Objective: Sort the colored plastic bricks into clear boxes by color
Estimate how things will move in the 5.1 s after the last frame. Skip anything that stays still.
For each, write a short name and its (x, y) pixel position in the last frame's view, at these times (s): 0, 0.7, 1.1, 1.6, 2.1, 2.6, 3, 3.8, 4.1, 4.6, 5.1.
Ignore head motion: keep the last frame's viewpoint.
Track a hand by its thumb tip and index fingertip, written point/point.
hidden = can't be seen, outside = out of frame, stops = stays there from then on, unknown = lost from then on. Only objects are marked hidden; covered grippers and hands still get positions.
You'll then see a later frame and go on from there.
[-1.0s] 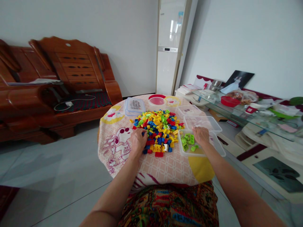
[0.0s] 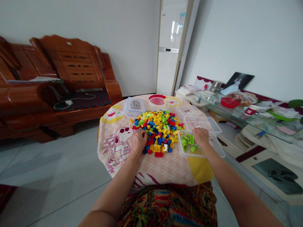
light green plastic brick: hidden hidden hidden (144, 131) (145, 129) (160, 130) hidden hidden hidden hidden hidden
left hand: (145, 134)/(146, 135) (156, 131)/(160, 129) (167, 133)/(170, 128) (144, 133)/(146, 129) (145, 131)/(146, 128) (162, 132)/(163, 130) (173, 140)/(180, 137) (175, 143)/(176, 143) (174, 137)/(177, 136) (172, 134)/(175, 129) (145, 134)/(147, 131)

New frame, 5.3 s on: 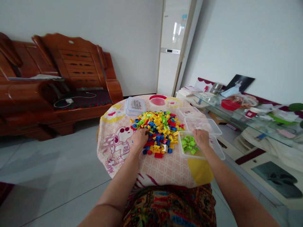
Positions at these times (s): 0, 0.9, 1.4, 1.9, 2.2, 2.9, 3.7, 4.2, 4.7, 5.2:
light green plastic brick: hidden hidden hidden hidden hidden (151, 128) (174, 158) (174, 147) (175, 135) hidden
left hand: (146, 135)/(148, 132) (180, 142)/(187, 138) (146, 130)/(149, 130) (145, 134)/(149, 131) (146, 134)/(149, 132) (150, 129)/(153, 128) (167, 138)/(169, 138) (174, 161)/(173, 161) (174, 140)/(178, 137) (150, 128)/(153, 127)

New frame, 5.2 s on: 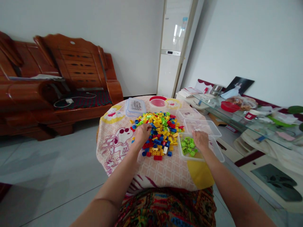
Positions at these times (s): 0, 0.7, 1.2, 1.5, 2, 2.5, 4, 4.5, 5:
left hand: (150, 129)/(152, 129) (149, 135)/(151, 133) (150, 131)/(151, 129) (176, 138)/(179, 137) (145, 132)/(147, 130) (139, 140)/(141, 138) (154, 136)/(154, 136) (154, 136)/(155, 136) (161, 131)/(161, 130)

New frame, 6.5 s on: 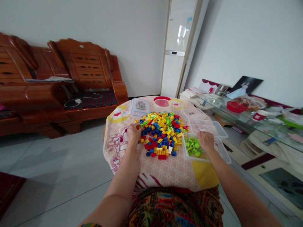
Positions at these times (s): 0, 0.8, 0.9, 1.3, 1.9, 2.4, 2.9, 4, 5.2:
left hand: (142, 128)/(139, 126) (155, 127)/(156, 127) (156, 126)/(156, 125) (181, 139)/(186, 132) (142, 128)/(143, 126) (147, 125)/(147, 124) (187, 145)/(192, 142) (142, 129)/(143, 127) (146, 127)/(147, 124)

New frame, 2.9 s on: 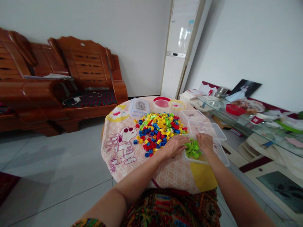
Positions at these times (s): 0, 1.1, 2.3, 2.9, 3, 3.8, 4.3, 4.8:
light green plastic brick: hidden hidden hidden (142, 127) (149, 127) hidden hidden hidden
left hand: (187, 147)/(192, 143) (142, 129)/(143, 127) (146, 127)/(147, 124) (143, 128)/(145, 126) (148, 128)/(149, 125) (169, 131)/(173, 126) (150, 128)/(154, 127) (152, 129)/(154, 124)

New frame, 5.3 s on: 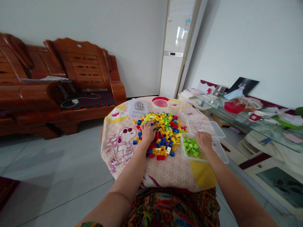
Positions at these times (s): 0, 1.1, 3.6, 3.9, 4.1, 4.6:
left hand: (155, 131)/(158, 128) (182, 141)/(188, 136) unknown

